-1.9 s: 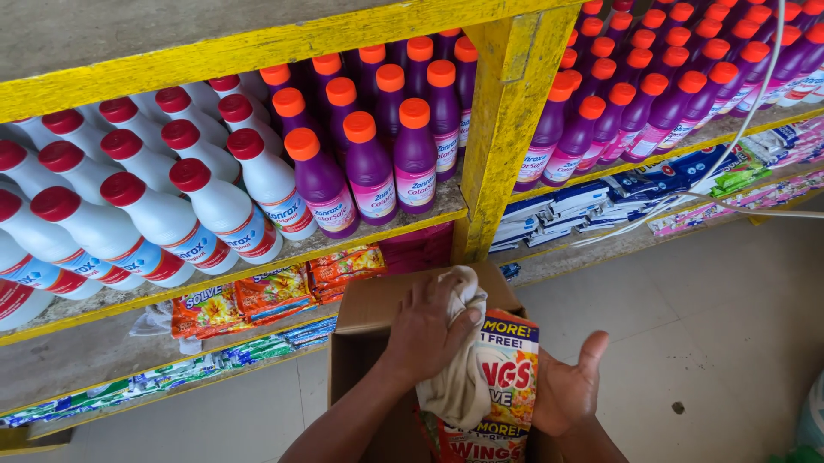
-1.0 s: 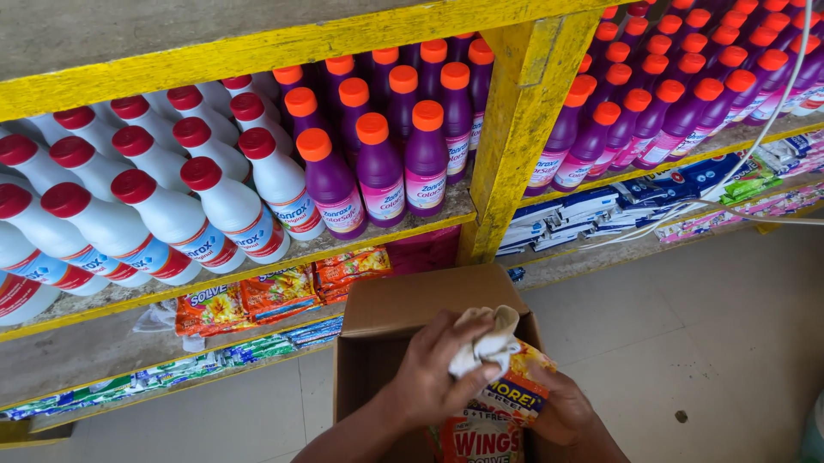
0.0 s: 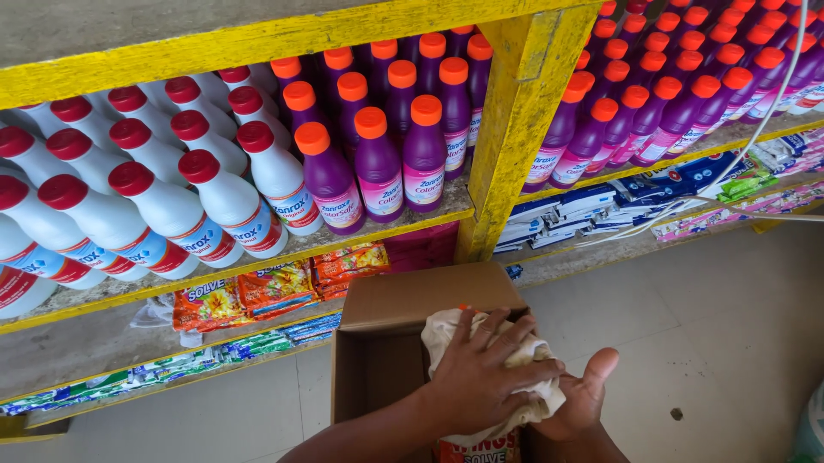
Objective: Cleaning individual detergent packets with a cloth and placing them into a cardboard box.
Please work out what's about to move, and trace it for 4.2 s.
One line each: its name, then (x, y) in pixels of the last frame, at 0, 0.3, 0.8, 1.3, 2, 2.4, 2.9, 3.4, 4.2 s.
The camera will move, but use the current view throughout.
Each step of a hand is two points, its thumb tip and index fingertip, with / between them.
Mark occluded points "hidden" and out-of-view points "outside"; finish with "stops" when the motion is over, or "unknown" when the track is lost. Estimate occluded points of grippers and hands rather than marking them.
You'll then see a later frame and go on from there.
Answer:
off-white cleaning cloth: (496, 370) (480, 363) (483, 390) (446, 373) (455, 335) (452, 372) (454, 342) (445, 351) (455, 365)
strip of orange Wings detergent packets: (496, 424) (522, 388) (530, 383) (492, 346) (509, 374) (504, 352) (508, 371) (509, 370) (498, 351)
left hand: (538, 400)/(553, 367) (492, 332)/(486, 287) (484, 408)/(513, 363) (547, 423)/(558, 393) (503, 331)/(507, 311) (538, 417)/(554, 405) (508, 339)/(510, 322) (517, 360)/(521, 342) (533, 380)/(544, 369)
right hand: (617, 359)/(524, 343) (636, 378)/(513, 343) (574, 339)/(504, 323) (543, 333)/(504, 349) (560, 333)/(509, 324) (576, 332)/(519, 334) (552, 337)/(497, 334) (576, 331)/(505, 328) (562, 339)/(513, 364)

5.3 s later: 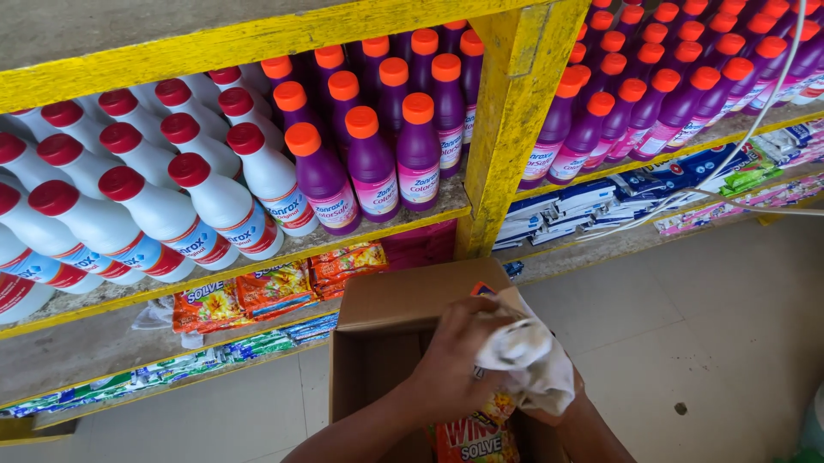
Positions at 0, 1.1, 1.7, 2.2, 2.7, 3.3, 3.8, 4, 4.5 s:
off-white cleaning cloth: (528, 358) (488, 342) (507, 371) (507, 364) stops
strip of orange Wings detergent packets: (487, 405) (508, 367) (498, 343) stops
left hand: (517, 375)/(513, 321) (523, 370)/(525, 328) (538, 418)/(551, 381) (536, 407)/(546, 372) (529, 397)/(539, 365) (535, 406)/(549, 361) (536, 402)/(549, 368) stops
right hand: (539, 323)/(503, 323) (545, 319)/(497, 316) (566, 317)/(516, 322) (563, 318)/(516, 325) (567, 317)/(516, 321) (576, 317)/(517, 324) (572, 316)/(517, 325) stops

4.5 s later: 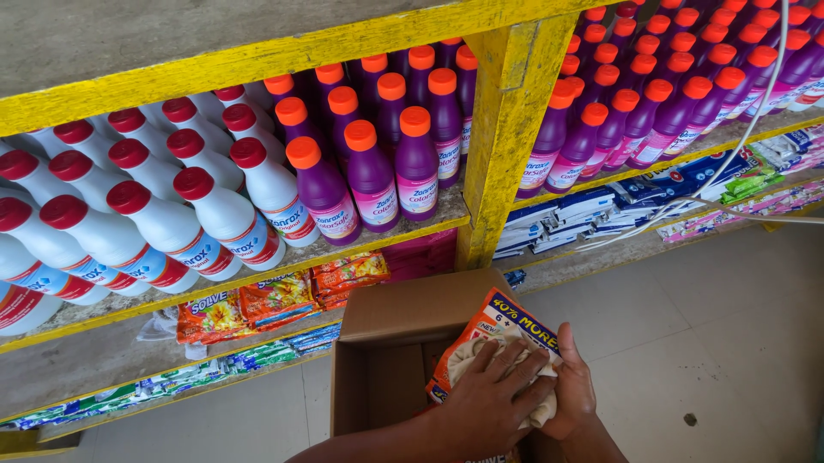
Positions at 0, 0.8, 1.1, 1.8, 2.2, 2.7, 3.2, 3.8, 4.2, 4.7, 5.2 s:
off-white cleaning cloth: (505, 373) (487, 360) (506, 377) (473, 343) (491, 362) (490, 361) (492, 359) (502, 375) (504, 376) (507, 378) (502, 365)
strip of orange Wings detergent packets: (500, 350) (513, 361) (500, 353) (517, 367) (512, 360) (511, 359) (510, 357) (500, 351) (499, 351) (500, 348) (480, 402)
left hand: (536, 421)/(550, 381) (523, 391)/(529, 345) (531, 423)/(550, 385) (509, 368)/(513, 326) (527, 398)/(535, 359) (522, 395)/(531, 356) (525, 387)/(533, 352) (532, 422)/(548, 377) (532, 408)/(543, 373) (539, 416)/(550, 381) (543, 405)/(551, 374)
right hand: (570, 328)/(517, 337) (569, 329)/(515, 330) (573, 329)/(514, 335) (567, 325)/(514, 333) (569, 329)/(517, 332) (568, 329)/(515, 331) (569, 327)/(518, 330) (571, 327)/(519, 334) (569, 328)/(516, 336) (581, 328)/(523, 339) (506, 415)/(495, 392)

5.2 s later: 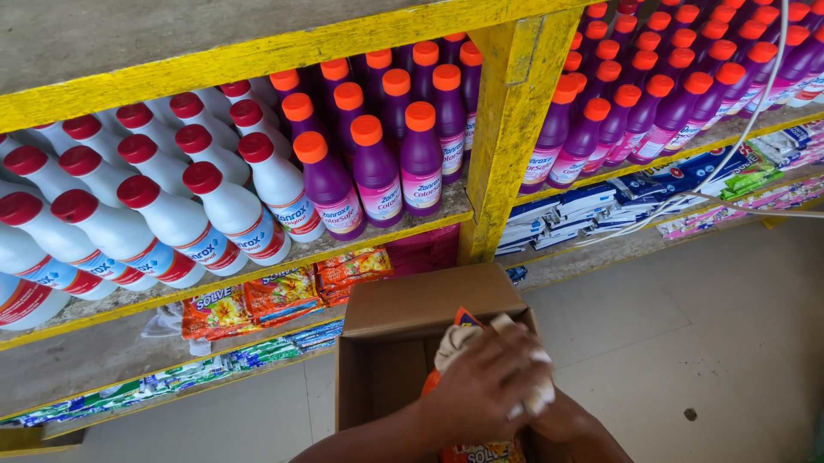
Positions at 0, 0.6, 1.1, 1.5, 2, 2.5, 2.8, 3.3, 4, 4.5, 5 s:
off-white cleaning cloth: (500, 358) (460, 355) (491, 325) (497, 339) (448, 343) (434, 317) (494, 382) (503, 385) (491, 354) (473, 358) (428, 418)
strip of orange Wings detergent packets: (479, 396) (481, 396) (518, 345) (517, 331) (508, 348) (477, 381) (496, 340) (496, 345) (499, 373) (518, 372) (493, 363)
left hand: (541, 397)/(549, 366) (486, 350)/(470, 325) (508, 340)/(502, 293) (512, 366)/(528, 324) (469, 362)/(460, 288) (438, 311)/(428, 272) (544, 410)/(549, 374) (545, 403)/(552, 376) (521, 367)/(515, 326) (498, 383)/(498, 336) (444, 441)/(455, 404)
right hand: (505, 408)/(493, 385) (490, 423)/(469, 399) (540, 353)/(502, 335) (583, 339)/(504, 336) (547, 416)/(497, 342) (515, 403)/(509, 385) (570, 340)/(507, 341) (591, 342)/(545, 383) (592, 344)/(491, 353) (628, 325)/(502, 337) (600, 338)/(506, 350)

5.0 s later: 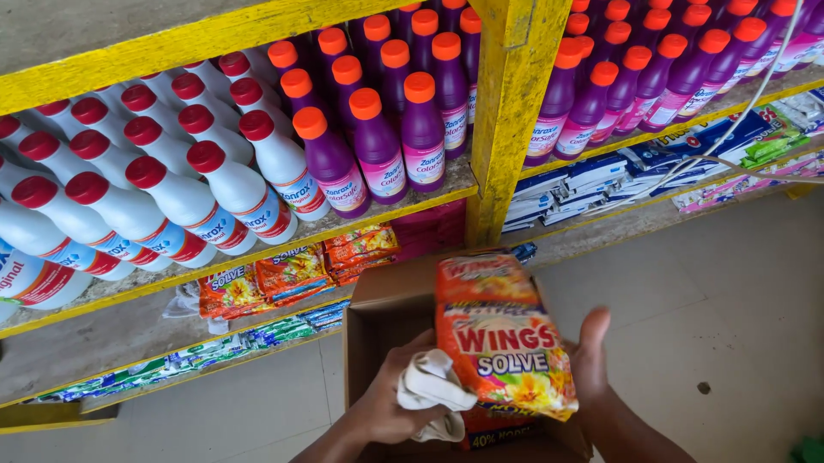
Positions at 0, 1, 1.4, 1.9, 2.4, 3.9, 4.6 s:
off-white cleaning cloth: (435, 394) (485, 351) (478, 345) (478, 343) (458, 353) (477, 324) (432, 379)
strip of orange Wings detergent packets: (502, 342) (496, 321) (491, 324) (490, 332) (494, 325) (506, 354) (493, 334)
left hand: (452, 416)/(463, 380) (537, 367)/(553, 357) (537, 362)/(544, 342) (522, 346)/(533, 333) (542, 415)/(517, 385) (515, 329)/(507, 301) (453, 352)/(461, 314)
right hand: (612, 318)/(516, 331) (585, 311)/(541, 329) (576, 306)/(528, 338) (579, 303)/(505, 328) (591, 303)/(488, 299) (588, 305)/(491, 299) (555, 324)/(495, 308)

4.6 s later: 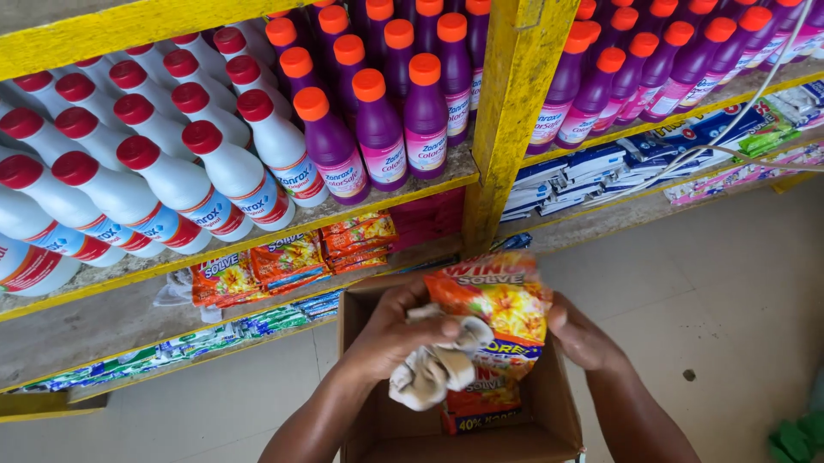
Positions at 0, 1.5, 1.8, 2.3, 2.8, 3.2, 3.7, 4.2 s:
off-white cleaning cloth: (435, 363) (344, 439) (339, 438) (431, 359) (455, 336) (443, 322) (442, 328) (453, 340)
strip of orange Wings detergent packets: (496, 319) (445, 326) (415, 370) (490, 341) (510, 327) (481, 331) (457, 306) (474, 311)
left hand: (457, 336)/(464, 299) outside/(394, 417) outside/(389, 423) (440, 336)/(443, 289) (460, 306)/(457, 265) (448, 296)/(447, 283) (535, 393)/(517, 323) (527, 371)/(526, 337)
right hand: (559, 309)/(497, 293) (496, 234)/(498, 215) (478, 290)/(451, 264) (578, 373)/(544, 348) (514, 410)/(469, 342) (523, 276)/(454, 289) (554, 290)/(479, 303) (562, 283)/(485, 305)

